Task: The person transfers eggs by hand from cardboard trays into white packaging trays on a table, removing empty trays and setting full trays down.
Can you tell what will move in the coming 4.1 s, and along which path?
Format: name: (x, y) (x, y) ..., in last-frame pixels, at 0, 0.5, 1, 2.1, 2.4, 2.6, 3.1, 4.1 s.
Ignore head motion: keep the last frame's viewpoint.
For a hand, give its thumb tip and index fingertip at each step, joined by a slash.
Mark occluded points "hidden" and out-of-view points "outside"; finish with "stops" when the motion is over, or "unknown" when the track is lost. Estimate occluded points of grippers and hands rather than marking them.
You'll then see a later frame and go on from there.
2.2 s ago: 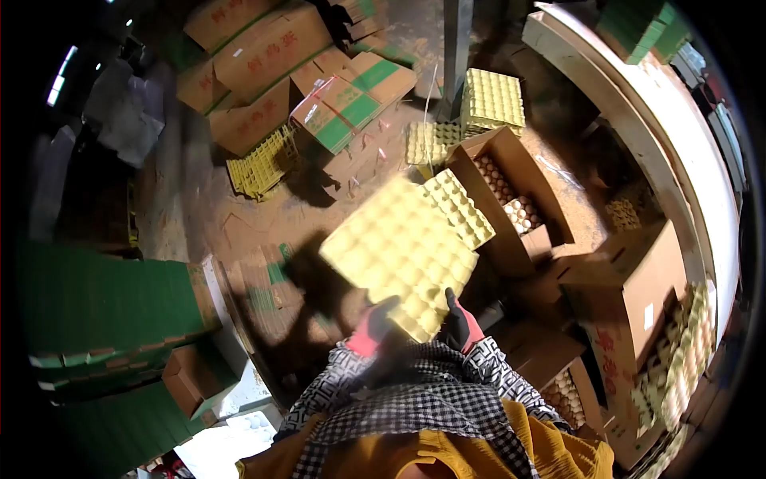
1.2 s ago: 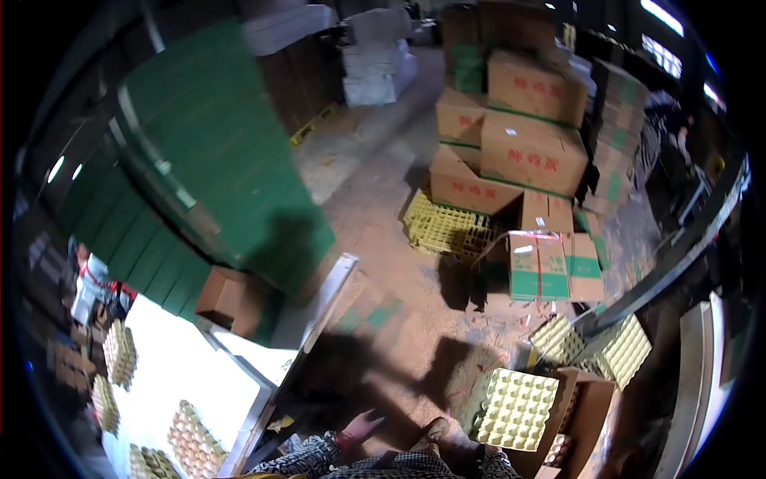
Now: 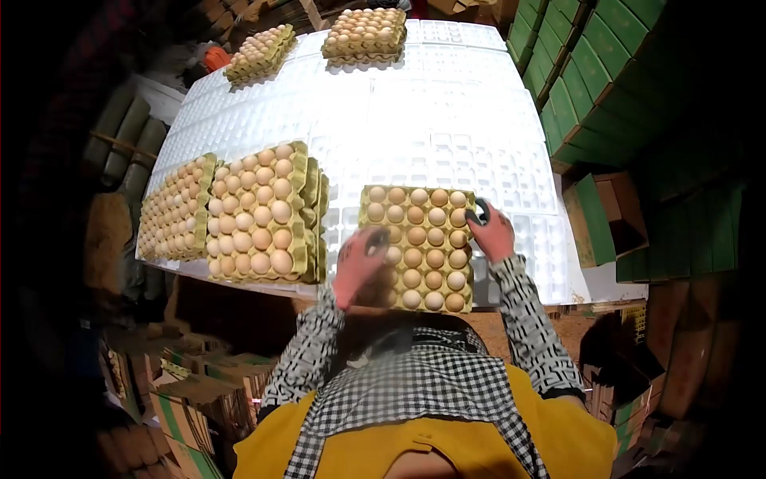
brown egg: hidden hidden hidden hidden hidden hidden (370, 184) (397, 151)
left hand: (386, 244)/(384, 229) (411, 185)/(416, 173) (436, 223)/(430, 208) (414, 187)/(418, 169) (413, 218)/(418, 197) (398, 207)/(397, 191) (371, 184)/(372, 168) (400, 140)/(410, 139)
right hand: (467, 217)/(479, 202) (473, 178)/(468, 179) (489, 200)/(484, 183) (443, 220)/(444, 194) (497, 196)/(484, 190) (463, 228)/(468, 222) (467, 248)/(463, 231) (469, 138)/(465, 125)

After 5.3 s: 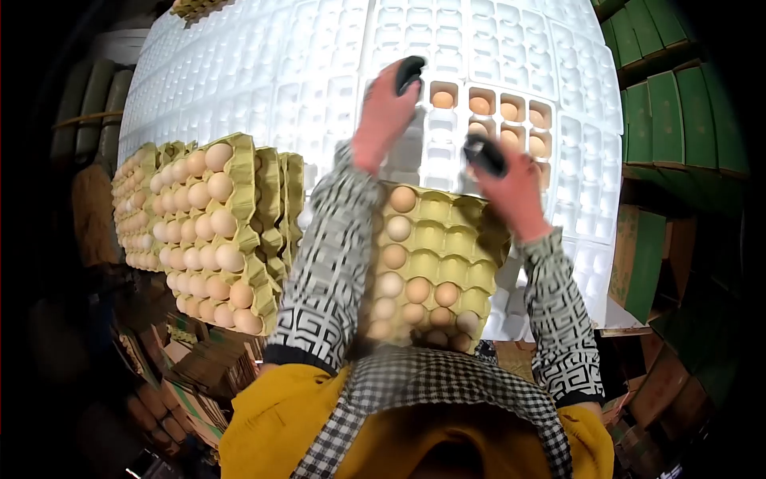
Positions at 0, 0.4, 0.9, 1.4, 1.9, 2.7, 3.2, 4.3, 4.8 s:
left hand: (416, 81)/(420, 63) (375, 222)/(344, 194) (342, 203)/(341, 189) (375, 160)/(362, 139) (436, 36)/(431, 19) (378, 261)/(364, 231) (345, 282)/(331, 264) (590, 137)/(588, 113) (446, 305)/(476, 275)
right hand: (468, 164)/(476, 135) (429, 209)/(431, 184) (428, 227)/(425, 210) (405, 269)/(406, 249) (507, 71)/(513, 59) (403, 281)/(417, 261) (456, 317)/(442, 273) (591, 150)/(604, 137) (471, 338)/(485, 300)

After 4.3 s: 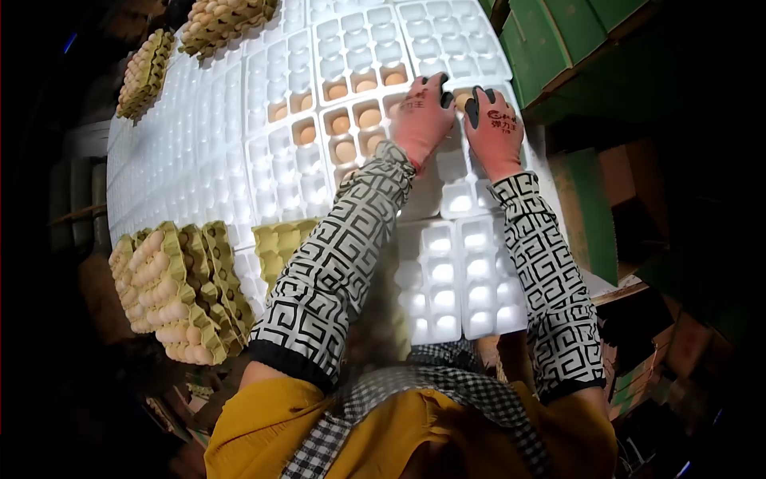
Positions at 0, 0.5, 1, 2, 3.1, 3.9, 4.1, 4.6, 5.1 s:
left hand: (453, 102)/(443, 79) (329, 319)/(340, 287) (306, 335)/(301, 315) (465, 170)/(445, 150) (281, 359)/(266, 335) (294, 338)/(279, 317) (293, 332)/(281, 315) (293, 331)/(280, 312) (249, 331)/(259, 318)
right hand: (465, 115)/(477, 93) (381, 347)/(388, 308) (356, 344)/(360, 322) (504, 182)/(506, 151) (367, 364)/(352, 346) (313, 361)/(304, 345) (322, 344)/(321, 334) (328, 355)/(311, 338) (331, 346)/(327, 332)

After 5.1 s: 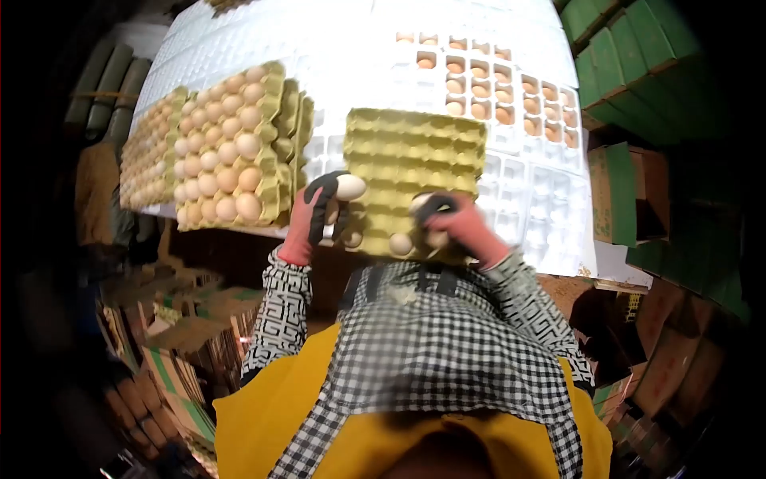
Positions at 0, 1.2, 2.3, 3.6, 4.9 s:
yellow cardboard egg tray: (412, 183) (412, 183) (405, 187) (156, 143) (150, 150)
yellow cardboard egg tray: (224, 147) (224, 147) (224, 147) (224, 147) (373, 157)
pale brown egg: (352, 238) (352, 238) (546, 180) (540, 182) (540, 182)
left hand: (333, 185)/(345, 180) (528, 183)/(540, 164) (358, 216)/(332, 192) (106, 180)/(106, 170) (297, 169)/(282, 146)
right hand: (425, 218)/(418, 210) (572, 153)/(579, 145) (544, 186)/(559, 172) (306, 154)/(309, 122) (430, 189)/(466, 151)

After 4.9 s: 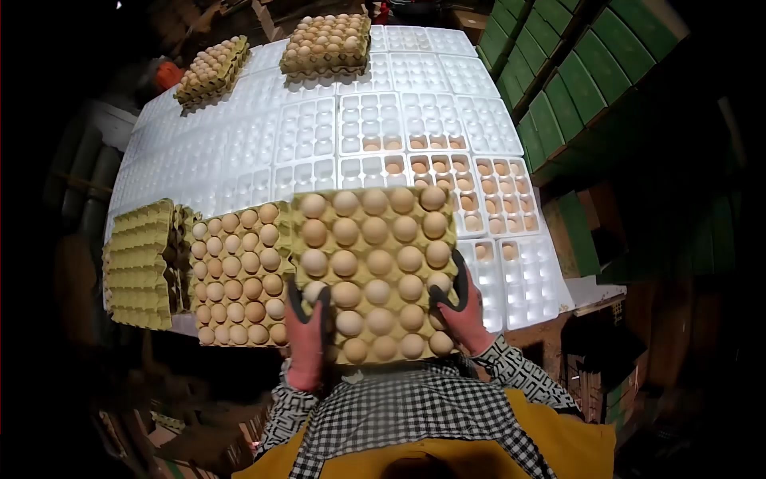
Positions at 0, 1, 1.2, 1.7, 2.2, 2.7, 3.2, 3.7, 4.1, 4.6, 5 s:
yellow cardboard egg tray: (376, 273) (414, 289) stops
brown egg: hidden hidden hidden hidden hidden hidden hidden (341, 199) (315, 202) (325, 209) (325, 209)
left hand: (320, 297)/(298, 274) (381, 220)/(379, 208) (383, 200)/(387, 199) (360, 184)/(345, 178) (356, 160)/(353, 148) (373, 242)/(364, 220) (372, 260)/(365, 238) (352, 195)/(341, 183) (322, 198)/(320, 182) (423, 283)/(426, 257) (446, 278)/(438, 257)
right hand: (433, 295)/(454, 256) (428, 231)/(434, 216) (461, 212)/(448, 201) (426, 213)/(429, 193) (370, 164)/(369, 145) (418, 253)/(417, 236) (411, 243)/(405, 226) (386, 206)/(378, 192) (395, 279)/(398, 261) (453, 254)/(457, 227) (487, 238)/(472, 229)

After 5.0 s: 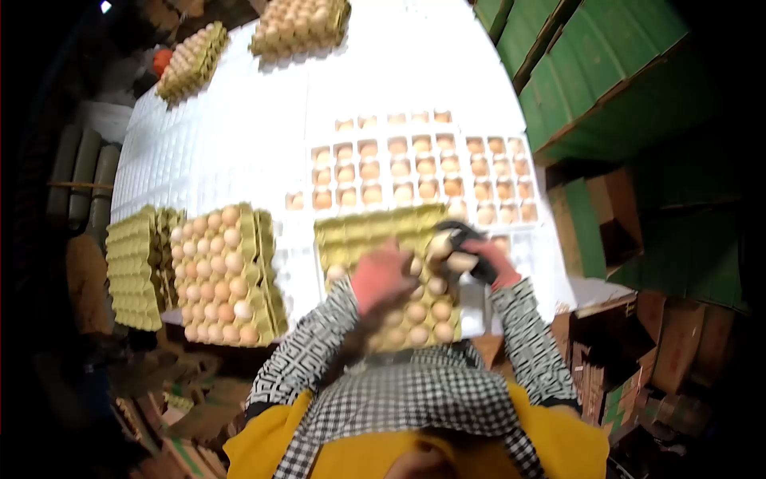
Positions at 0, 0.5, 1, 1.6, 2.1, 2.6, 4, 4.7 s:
left hand: (415, 282)/(408, 258) (418, 145)/(413, 147) (465, 73)/(459, 70) (440, 78)/(436, 68) (422, 130)/(427, 122) (412, 303)/(420, 275) (471, 97)/(461, 86) (383, 285)/(393, 253)
right hand: (460, 243)/(444, 229) (455, 272)/(443, 241) (482, 106)/(487, 89) (481, 92)/(486, 76) (507, 149)/(507, 138) (472, 301)/(473, 263) (499, 120)/(506, 102) (453, 333)/(452, 305)

